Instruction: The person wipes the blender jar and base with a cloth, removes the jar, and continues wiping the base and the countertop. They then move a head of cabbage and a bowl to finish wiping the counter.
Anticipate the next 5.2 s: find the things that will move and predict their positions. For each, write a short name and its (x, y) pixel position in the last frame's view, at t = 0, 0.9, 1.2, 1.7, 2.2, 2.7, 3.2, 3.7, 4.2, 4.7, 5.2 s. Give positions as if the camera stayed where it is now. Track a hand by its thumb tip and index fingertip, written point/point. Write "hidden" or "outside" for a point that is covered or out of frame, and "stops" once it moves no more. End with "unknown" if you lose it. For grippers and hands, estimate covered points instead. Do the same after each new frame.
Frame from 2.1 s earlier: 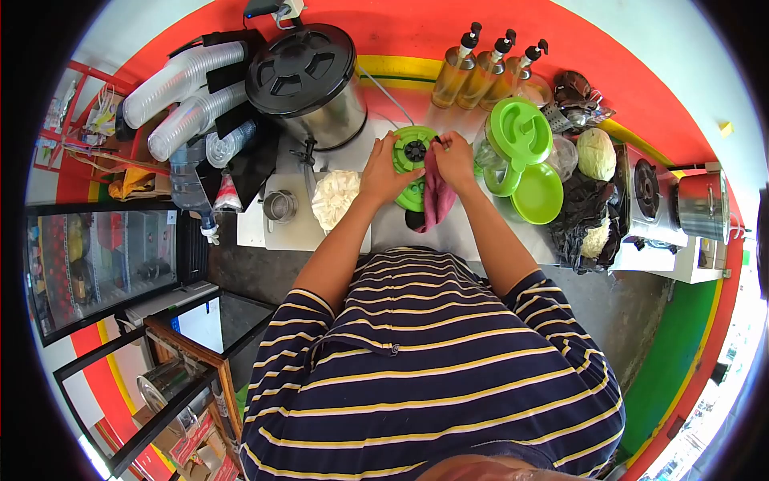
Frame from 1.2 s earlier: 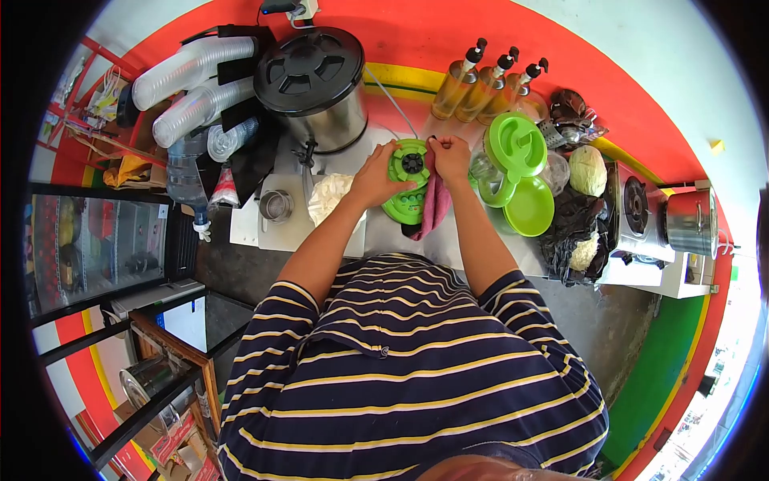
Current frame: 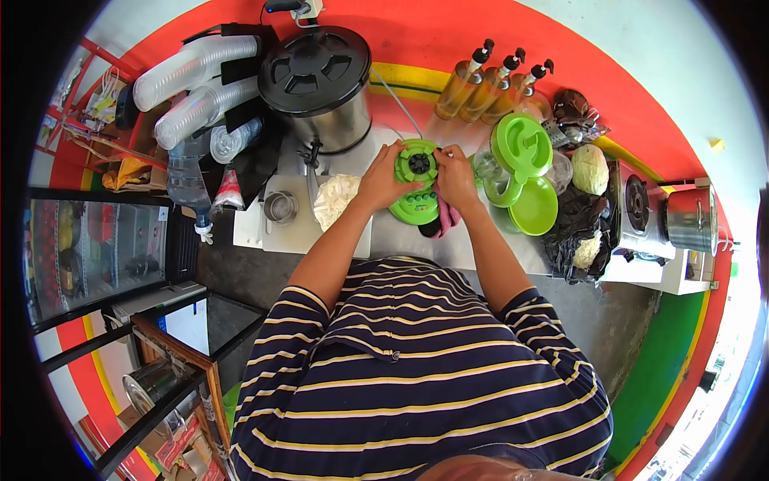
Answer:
maroon cloth with black trim: (445, 214) (436, 225) (435, 215) (450, 213) (431, 218) (432, 216) (439, 194) (436, 193) (433, 195) (433, 209) (434, 207)
left hand: (422, 187)/(404, 145) (421, 185)/(404, 146) (420, 186)/(403, 145) (406, 191)/(402, 146) stops
right hand: (443, 164)/(435, 154) (442, 178)/(439, 172) (437, 190)/(435, 186) (414, 190)/(414, 180) (427, 189)/(422, 186) (425, 165)/(427, 161) (434, 143)/(438, 142) (416, 139)/(423, 137) (406, 135)/(409, 134) (402, 152)/(403, 147) (405, 157)/(406, 154)

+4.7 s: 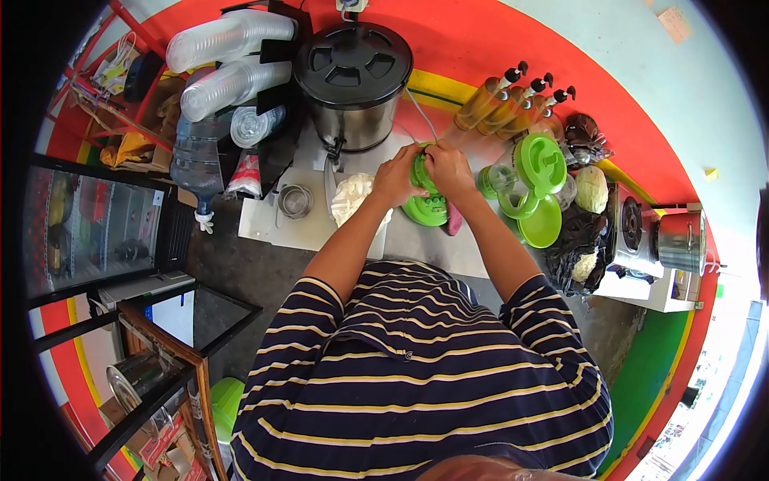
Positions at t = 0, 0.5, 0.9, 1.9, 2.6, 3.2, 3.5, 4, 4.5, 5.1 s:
maroon cloth with black trim: (453, 215) (454, 214) (456, 213) (449, 187) (438, 177) (442, 191) (432, 183) (432, 184) (452, 217) (444, 212)
right hand: (428, 157)/(428, 153) (431, 163)/(432, 160) (435, 174)/(428, 169) (449, 203)/(439, 184) (440, 199)/(424, 180) (440, 210)/(431, 187) (431, 203)/(420, 179) (432, 204)/(418, 181) (461, 200)/(451, 186) (446, 200)/(447, 179)

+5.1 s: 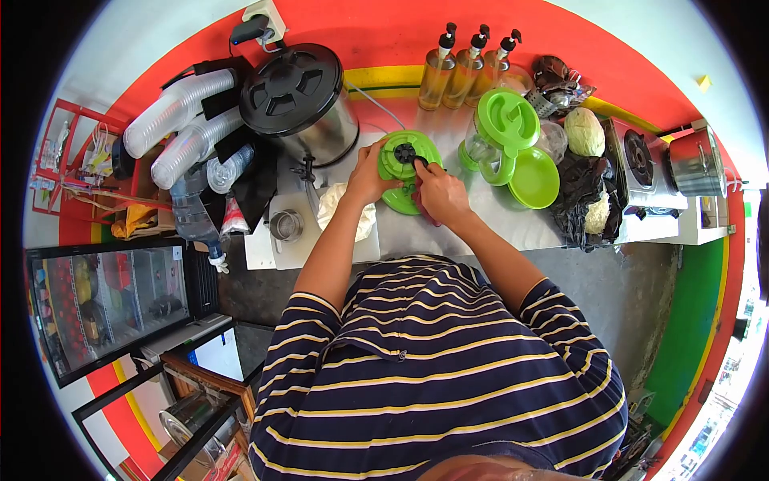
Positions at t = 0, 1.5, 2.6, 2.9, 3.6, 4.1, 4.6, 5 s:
maroon cloth with black trim: (422, 198) (347, 207) (370, 200) (372, 199) (372, 195) (365, 204) (364, 193) (365, 188)
left hand: (399, 186)/(387, 140) (386, 160)/(380, 149) (391, 161)/(385, 146) (388, 159)/(381, 147) (387, 162)/(383, 146) (378, 159)/(376, 150) (388, 149)/(384, 139) (395, 147)/(390, 136)
right hand: (420, 186)/(415, 165) (401, 183)/(420, 139) (408, 185)/(396, 141) (407, 186)/(395, 142) (409, 187)/(397, 143) (409, 187)/(396, 143) (409, 188)/(422, 134) (410, 188)/(420, 134)

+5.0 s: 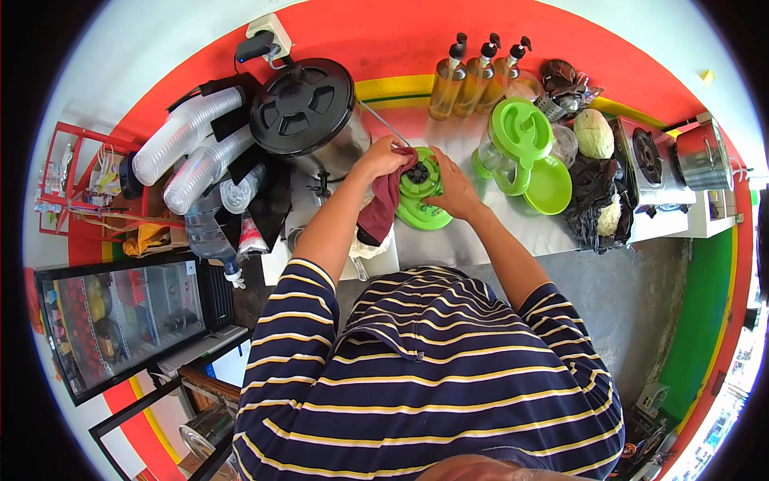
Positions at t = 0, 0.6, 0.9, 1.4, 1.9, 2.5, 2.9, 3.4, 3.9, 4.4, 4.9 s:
maroon cloth with black trim: (381, 202) (394, 191) (382, 207) (401, 225) (468, 199) (457, 192) (433, 150) (455, 187) (453, 169) (469, 187) (452, 218)
green blender base: (422, 188) (423, 180) (422, 174) (423, 170) (427, 172) (424, 175) (424, 175) (422, 175) stops
left hand: (410, 160)/(403, 148) (392, 162)/(390, 147) (406, 188)/(388, 165) (426, 229)/(426, 205) (428, 192)/(403, 172) (420, 189)/(390, 157) (421, 192)/(395, 157) (416, 190)/(391, 156) (414, 191)/(391, 156) (413, 188)/(392, 147) (409, 185)/(390, 147)
right hand: (427, 202)/(434, 146) (425, 192)/(439, 139) (422, 186)/(439, 137) (438, 190)/(449, 156) (483, 189)/(471, 183) (451, 190)/(451, 171) (439, 138)/(437, 122) (447, 188)/(449, 165) (447, 172)/(447, 158) (451, 191)/(453, 169) (424, 225)/(429, 208)

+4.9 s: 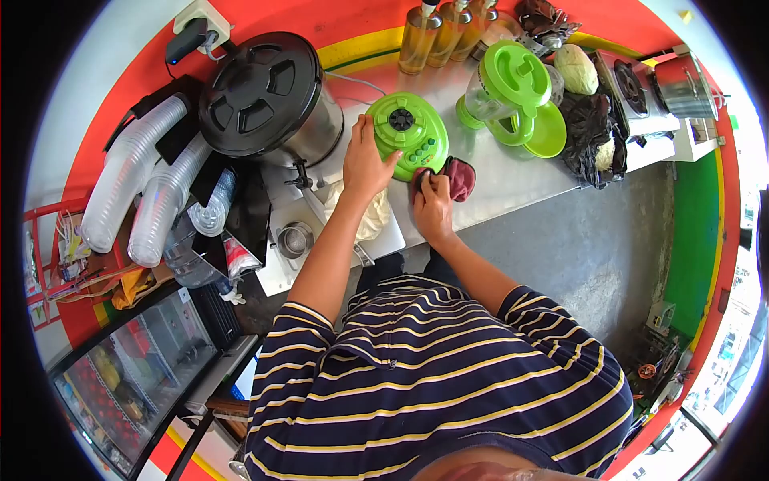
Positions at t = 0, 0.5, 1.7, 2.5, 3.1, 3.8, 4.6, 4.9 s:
maroon cloth with black trim: (452, 179) (396, 190) (381, 175) (385, 167) (391, 169) (455, 122) (442, 131) (461, 161)
left hand: (399, 152)/(368, 116) (397, 180)/(379, 153) (354, 89)/(385, 100) (371, 153)/(352, 128) (376, 161)/(362, 140) (426, 153)/(407, 120) (411, 146)/(366, 117) (403, 146)/(373, 116)
right hand: (423, 192)/(425, 173) (405, 177)/(404, 154) (442, 125)/(436, 114) (440, 128)/(435, 125) (440, 141)/(445, 123) (449, 130)/(442, 114) (460, 150)/(440, 130) (484, 172)/(464, 154)

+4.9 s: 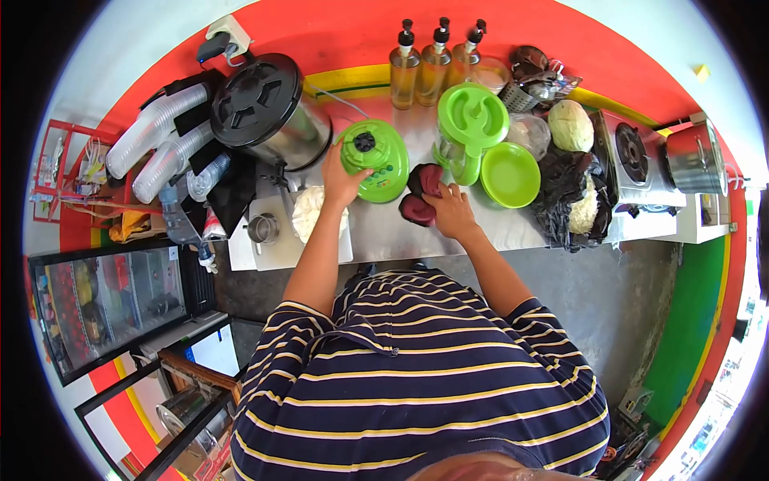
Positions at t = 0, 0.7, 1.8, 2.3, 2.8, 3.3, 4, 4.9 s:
clear blender jar with green lid: (469, 127) (467, 123) (368, 84) (353, 93) (350, 94) (341, 108) (347, 104) (351, 107)
left hand: (367, 170)/(346, 139) (366, 165)/(339, 134) (370, 176)/(336, 152) (357, 174)/(334, 151) (357, 173)/(332, 148) (356, 174)/(331, 148) (352, 169)/(331, 142) (365, 164)/(352, 128)
right hand: (440, 209)/(425, 189) (454, 163)/(456, 158) (421, 58)/(424, 71) (399, 59)/(401, 72) (398, 75)/(403, 90) (387, 92)/(391, 109) (389, 94)/(403, 113) (385, 122)/(406, 97)

